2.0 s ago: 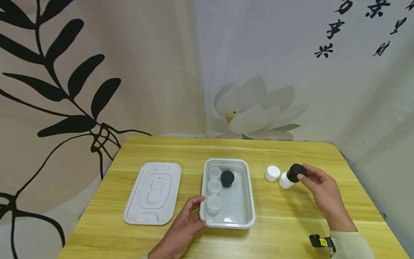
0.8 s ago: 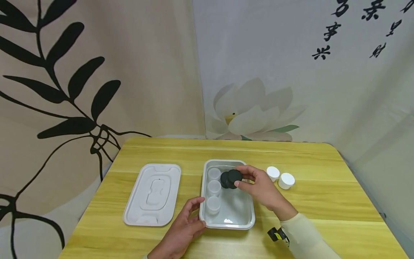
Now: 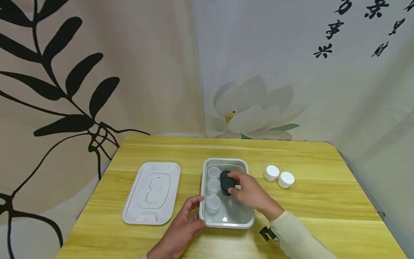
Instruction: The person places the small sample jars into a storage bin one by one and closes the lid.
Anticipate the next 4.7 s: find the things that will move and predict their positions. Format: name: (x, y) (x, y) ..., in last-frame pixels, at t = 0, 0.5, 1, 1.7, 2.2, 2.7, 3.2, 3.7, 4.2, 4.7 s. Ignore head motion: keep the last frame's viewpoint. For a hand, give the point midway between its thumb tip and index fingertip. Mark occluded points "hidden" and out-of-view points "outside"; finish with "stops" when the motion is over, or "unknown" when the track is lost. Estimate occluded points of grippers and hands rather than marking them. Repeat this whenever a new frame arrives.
small white jar: (286, 180) (286, 180) (286, 180) (286, 180) (286, 180) (286, 180) (286, 180) (287, 179) (285, 175) (262, 179)
right hand: (225, 183) (224, 184) (224, 187) (229, 172) (251, 165) (284, 166) (289, 174) (284, 177) (282, 174) (260, 178)

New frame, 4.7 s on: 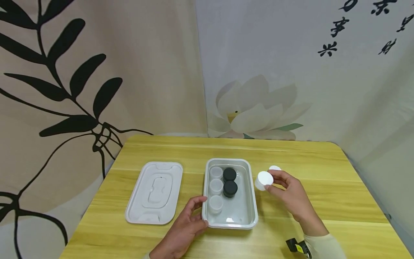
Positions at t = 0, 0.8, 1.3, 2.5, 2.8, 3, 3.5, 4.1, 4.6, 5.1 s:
small white jar: (264, 181) (237, 189) (229, 193) (229, 201) stops
right hand: (263, 178) (236, 188) (228, 194) (230, 202) (230, 203) (230, 203) (236, 188) (255, 171) (272, 167) (274, 172)

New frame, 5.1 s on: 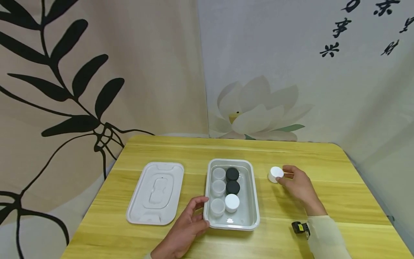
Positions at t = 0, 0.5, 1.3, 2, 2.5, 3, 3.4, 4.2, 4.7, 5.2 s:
small white jar: (276, 174) (276, 174) (265, 174) (246, 190) (238, 206) (235, 214) (232, 215) stops
left hand: (205, 210) (205, 210) (205, 210) (205, 210) (205, 210) (206, 210) (205, 210) (205, 209) (205, 209) (184, 204)
right hand: (276, 173) (272, 174) (262, 173) (243, 191) (235, 207) (231, 213) (229, 214) (229, 216) (230, 211) (208, 205)

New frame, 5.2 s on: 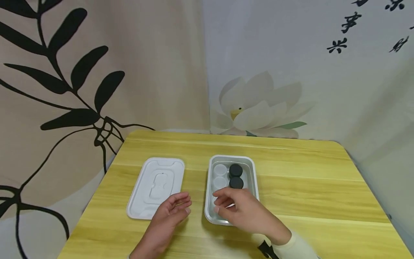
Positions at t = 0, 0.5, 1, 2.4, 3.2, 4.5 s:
white plastic bin lid: (157, 187) (157, 187) (157, 187) (154, 186) (173, 165) (239, 151)
left hand: (185, 201) (153, 203) (124, 207) (124, 203) (141, 184) (200, 151)
right hand: (210, 202) (182, 213) (176, 217) (169, 205) (197, 168) (271, 153)

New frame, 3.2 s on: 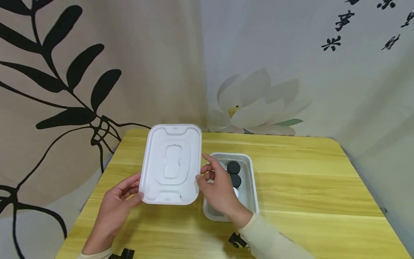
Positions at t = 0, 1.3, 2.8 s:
white plastic bin lid: (171, 163) (236, 148) (232, 185)
left hand: (140, 183) (198, 149) (201, 187)
right hand: (195, 165) (267, 150) (253, 196)

